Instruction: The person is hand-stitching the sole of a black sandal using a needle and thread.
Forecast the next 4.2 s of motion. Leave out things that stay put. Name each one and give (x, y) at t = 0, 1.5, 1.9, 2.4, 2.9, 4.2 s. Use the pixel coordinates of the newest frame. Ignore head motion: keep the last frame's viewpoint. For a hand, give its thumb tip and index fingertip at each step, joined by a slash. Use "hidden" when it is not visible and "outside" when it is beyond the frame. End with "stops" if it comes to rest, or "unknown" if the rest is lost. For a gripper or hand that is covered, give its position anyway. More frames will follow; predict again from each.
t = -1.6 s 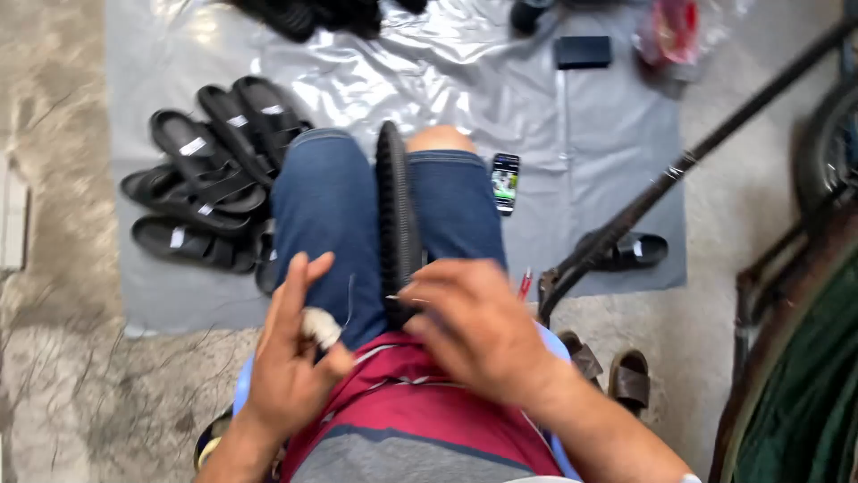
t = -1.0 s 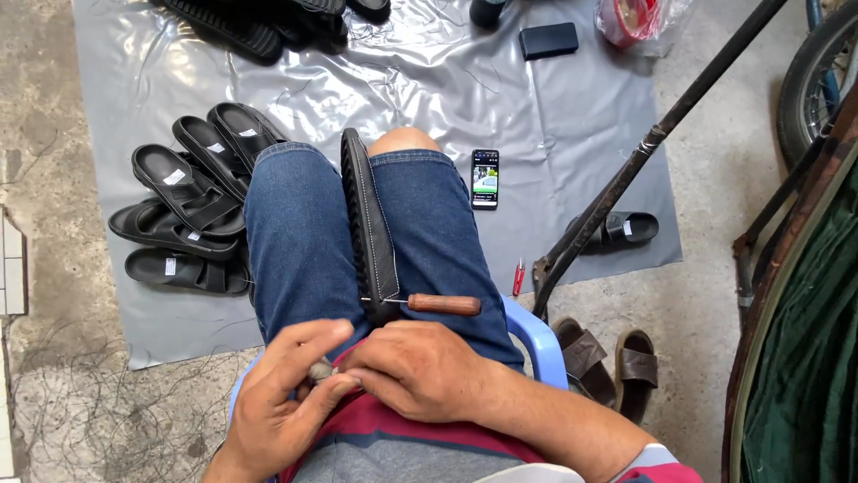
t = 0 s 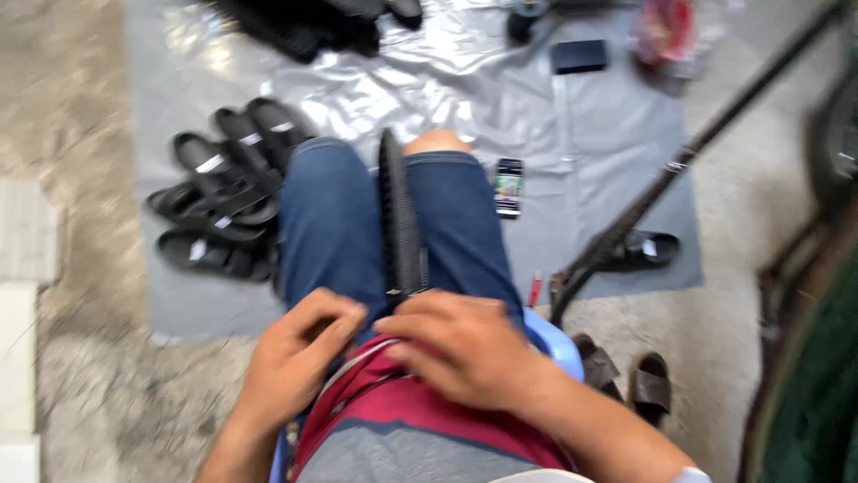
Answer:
white sewing thread: hidden (369, 298) (372, 300) (463, 244) (398, 178) (413, 206)
left hand: (355, 318)/(361, 325) (239, 313)/(247, 286) (124, 308)/(114, 279) (406, 321)/(386, 254) (414, 315)/(378, 246) (429, 324)/(388, 253)
right hand: (392, 354)/(380, 328) (541, 319)/(547, 300) (467, 299)/(457, 282) (514, 210)/(510, 205) (401, 104)/(404, 102) (431, 13)/(439, 16)

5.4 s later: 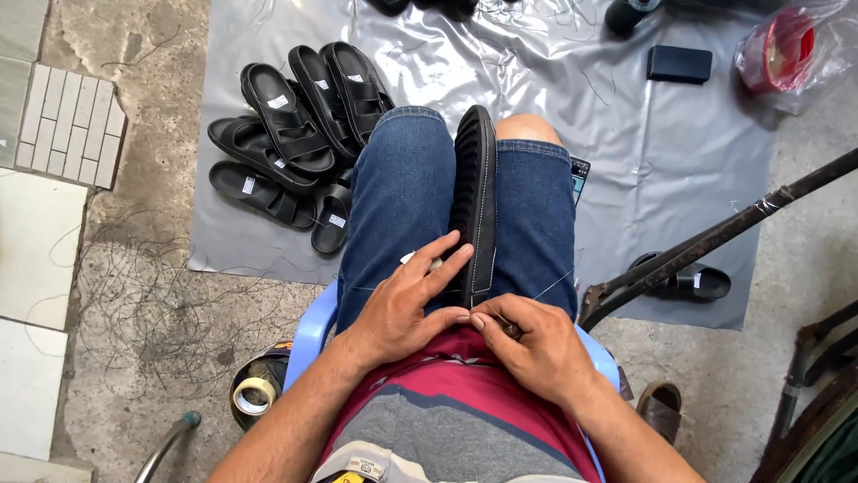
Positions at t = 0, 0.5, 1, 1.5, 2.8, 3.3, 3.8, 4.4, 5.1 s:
black sandal with white stitching: (475, 208) (474, 211) (472, 208) (474, 210) (468, 208) (479, 208) (472, 207) (473, 209) (489, 198)
wooden-handled stitching awl: (507, 326) (515, 317) hidden hidden (516, 291) hidden hidden hidden hidden
white sewing thread: (547, 287) (547, 287) hidden hidden hidden (447, 299) (457, 283) (511, 284) (504, 293)
left hand: (466, 315)/(466, 249) (467, 319)/(466, 250) (471, 313)/(471, 246) (473, 313)/(473, 247) (478, 314)/(475, 245) (415, 317)/(416, 324) (450, 295)/(445, 269) (460, 309)/(476, 260) (476, 295)/(485, 283)
right hand: (478, 319)/(476, 318) (490, 334)/(490, 299) (512, 299)/(487, 285) (524, 300)/(489, 287) (497, 293)/(487, 275) (491, 307)/(473, 280) (496, 300)/(473, 271) (577, 297)/(550, 237) (498, 296)/(488, 286)

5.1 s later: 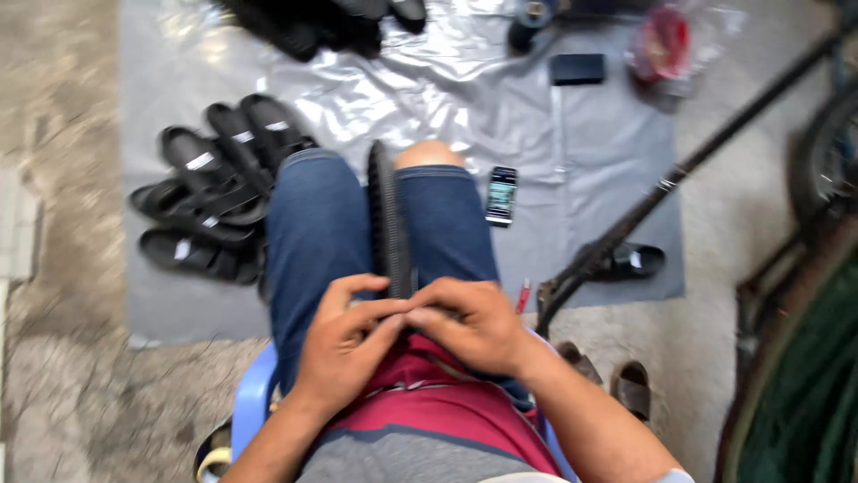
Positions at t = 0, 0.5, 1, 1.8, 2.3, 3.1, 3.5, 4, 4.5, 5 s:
black sandal with white stitching: (389, 225) (398, 234) (381, 238) (382, 239) (382, 234) (378, 235) (375, 241) (375, 242) (379, 242) (387, 241)
wooden-handled stitching awl: hidden (442, 325) (441, 335) (439, 355) (445, 348) (430, 295) (424, 292) (425, 293) (437, 302) (452, 351)
white sewing thread: (425, 313) (417, 320) (445, 310) (415, 321) (416, 320) (416, 334) (416, 326) (398, 323) (381, 320) (364, 317)
left hand: (397, 320)/(404, 307) (400, 345)/(404, 340) (398, 343)/(399, 337) (393, 340)/(397, 340) (391, 340)/(397, 339) (384, 343)/(390, 324) (356, 362)/(367, 361) (385, 352)/(370, 300) (342, 336)/(363, 310) (315, 311)/(305, 278)
right hand: (413, 317)/(404, 310) (426, 333)/(430, 329) (739, 242)/(742, 234) (413, 353)/(406, 350) (421, 353)/(418, 348) (402, 293)/(398, 287) (397, 296)/(396, 288) (397, 294)/(394, 286) (408, 306)/(407, 299) (427, 365)/(421, 346)

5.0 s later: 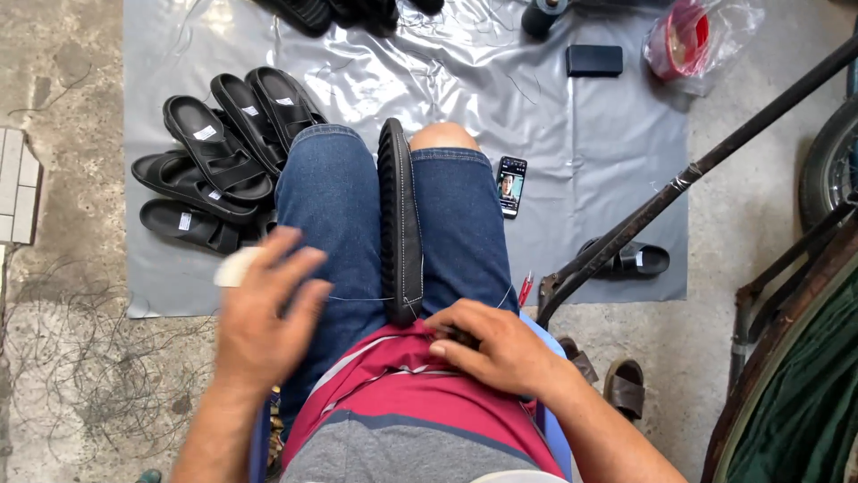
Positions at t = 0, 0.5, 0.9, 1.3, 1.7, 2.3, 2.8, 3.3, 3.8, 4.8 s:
black sandal with white stitching: (399, 221) (401, 222) (401, 223) (400, 224) (392, 224) (389, 220) (391, 221) (393, 216) (395, 206) (421, 227)
wooden-handled stitching awl: (459, 337) (461, 330) (461, 331) (461, 332) (453, 293) hidden hidden hidden hidden hidden
white sewing thread: (369, 299) (295, 303) (295, 303) (295, 303) (295, 303) (295, 303) (295, 303) (295, 303) hidden hidden
left hand: (323, 288)/(314, 254) (406, 335)/(391, 272) (411, 335)/(393, 275) (407, 329)/(387, 278) (402, 330)/(384, 274) (395, 326)/(383, 271) (407, 322)/(393, 259) (414, 318)/(402, 251) (417, 321)/(406, 254) (368, 343)/(375, 343)
right hand: (433, 349)/(428, 331) (443, 336)/(432, 323) (440, 334)/(430, 324) (440, 336)/(430, 325) (460, 303)/(433, 281) (441, 296)/(411, 288) (454, 298)/(420, 289) (447, 294)/(425, 285) (428, 290)/(418, 283) (443, 314)/(428, 296)

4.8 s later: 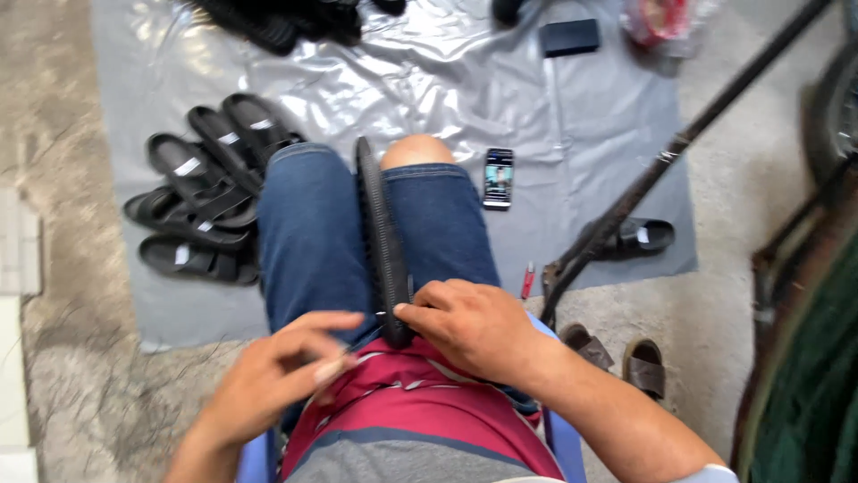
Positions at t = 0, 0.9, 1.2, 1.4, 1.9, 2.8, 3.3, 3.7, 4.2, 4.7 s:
black sandal with white stitching: (382, 241) (355, 241) (355, 232) (362, 232) (365, 236) (370, 228) (374, 236) (375, 234) (377, 232) (361, 234)
wooden-handled stitching awl: hidden hidden hidden hidden (428, 324) (434, 292) (446, 292) (442, 317) (439, 319) (429, 313)
white sewing thread: hidden (413, 309) (397, 311) (397, 311) (392, 317) (399, 294) (404, 300) (402, 314) (405, 319) (399, 310)
left hand: (338, 367)/(349, 364) (349, 333)/(374, 292) (380, 332)/(378, 301) (377, 324)/(379, 312) (380, 331)/(382, 318) (391, 313)/(392, 301) (387, 310)/(389, 299) (389, 330)/(390, 323) (394, 337)/(395, 328) (369, 341)/(377, 338)
right hand: (414, 327)/(397, 310) (468, 317)/(425, 286) (450, 322)/(401, 295) (433, 327)/(397, 292) (393, 329)/(396, 316) (405, 302)/(399, 282) (419, 292)/(415, 287) (409, 317)/(416, 322) (417, 328)/(422, 333) (508, 259)/(504, 245)

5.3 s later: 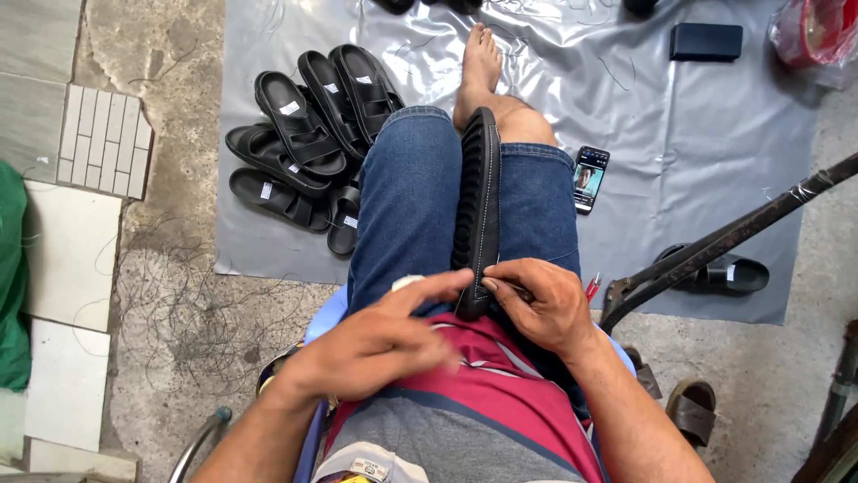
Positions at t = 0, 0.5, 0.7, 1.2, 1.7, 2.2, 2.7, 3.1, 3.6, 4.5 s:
white sewing thread: (488, 279) (490, 294) (480, 290) (455, 281) (483, 288) (483, 288) (483, 288) (483, 288) (477, 285) (466, 279)
left hand: (438, 352)/(454, 364) (461, 306)/(467, 265) (442, 284)/(468, 264) (425, 272)/(418, 233) (476, 318)/(465, 279) (473, 316)/(463, 284) (469, 313)/(468, 285) (465, 310)/(463, 280) (452, 306)/(460, 290) (457, 296)/(474, 254)
right hand: (489, 279)/(488, 271) (499, 285)/(493, 279) (494, 286)/(488, 279) (522, 301)/(499, 278) (521, 293)/(492, 279) (524, 292)/(487, 278) (512, 298)/(476, 273) (495, 281)/(479, 273) (503, 285)/(492, 274) (505, 288)/(482, 257)

